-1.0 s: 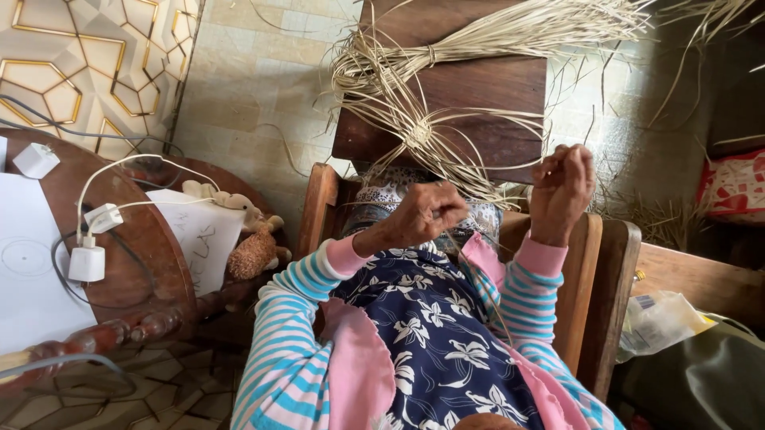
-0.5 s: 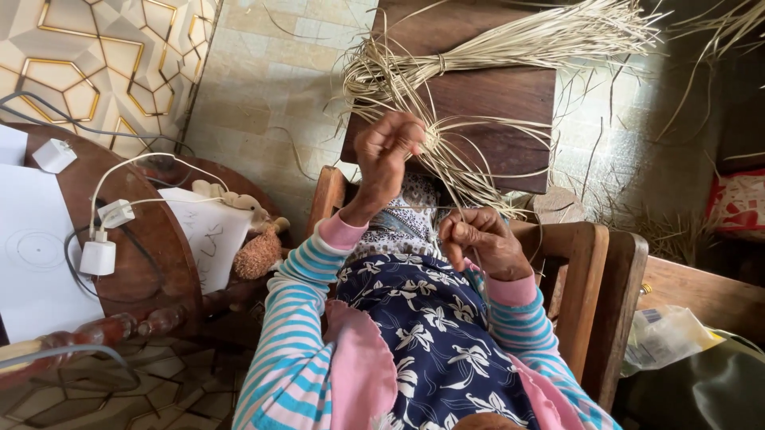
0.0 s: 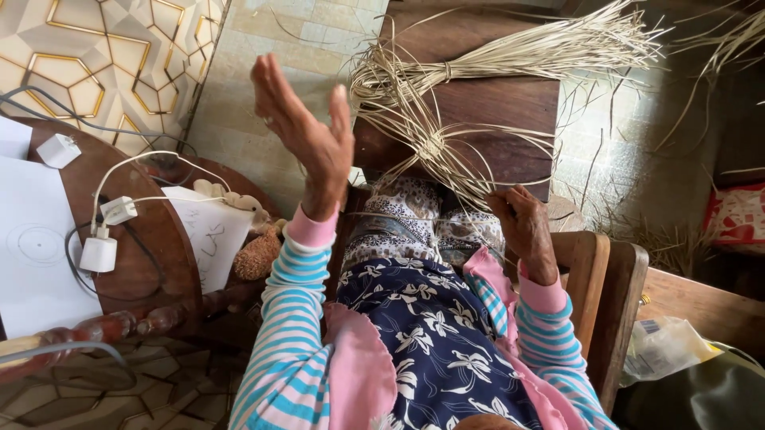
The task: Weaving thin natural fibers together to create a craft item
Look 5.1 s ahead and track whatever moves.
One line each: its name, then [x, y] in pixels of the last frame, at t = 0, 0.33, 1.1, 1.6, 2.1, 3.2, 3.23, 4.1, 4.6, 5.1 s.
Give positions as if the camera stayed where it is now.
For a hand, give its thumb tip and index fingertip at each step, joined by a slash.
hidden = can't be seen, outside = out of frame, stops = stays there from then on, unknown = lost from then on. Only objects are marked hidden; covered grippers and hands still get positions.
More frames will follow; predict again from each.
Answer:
single thin straw fiber strand: [478, 213] [490, 187] [477, 186] [503, 183] outside [459, 216] [459, 217] [450, 204] [445, 201] [390, 205]
left hand: [344, 88]/[290, 67] [473, 201]/[483, 195] [467, 179]/[467, 178] [384, 117]/[388, 117] [397, 144]/[396, 152] [440, 197]/[441, 200] [440, 198]/[440, 201] [445, 204]/[445, 209] [448, 207]/[445, 208] [363, 160]/[373, 156]
right hand: [491, 199]/[487, 199] [479, 199]/[476, 206] [485, 195]/[484, 195] [547, 192]/[542, 195] [744, 168]/[728, 164] [471, 193]/[476, 197] [472, 192]/[478, 196] [454, 200]/[455, 200] [451, 201]/[453, 198] [577, 129]/[572, 134]

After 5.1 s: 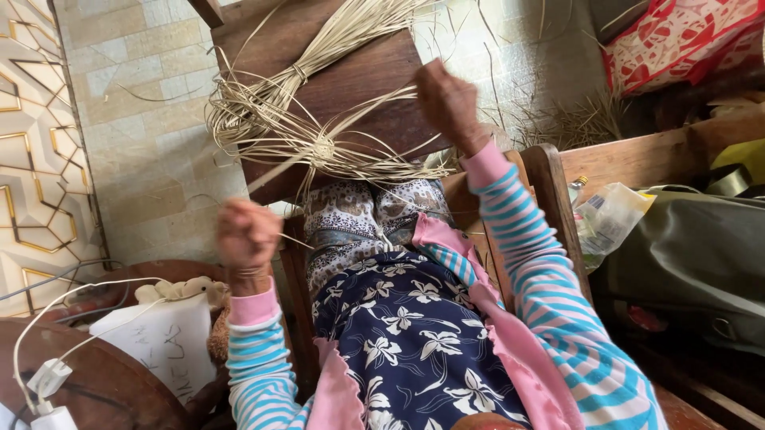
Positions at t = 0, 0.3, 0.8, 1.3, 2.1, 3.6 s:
single thin straw fiber strand: [293, 239] [555, 102] [367, 110] [342, 133] [323, 147] [348, 94]
left hand: [237, 216]/[242, 208] [35, 237]/[22, 222] [325, 137]/[338, 137] [337, 156]/[342, 165] [317, 159]/[328, 167] [229, 155]/[192, 132]
right hand: [428, 74]/[427, 81] [576, 55]/[582, 64] [366, 84]/[374, 99] [347, 79]/[351, 89] [347, 92]/[349, 97] [339, 138]/[341, 140]

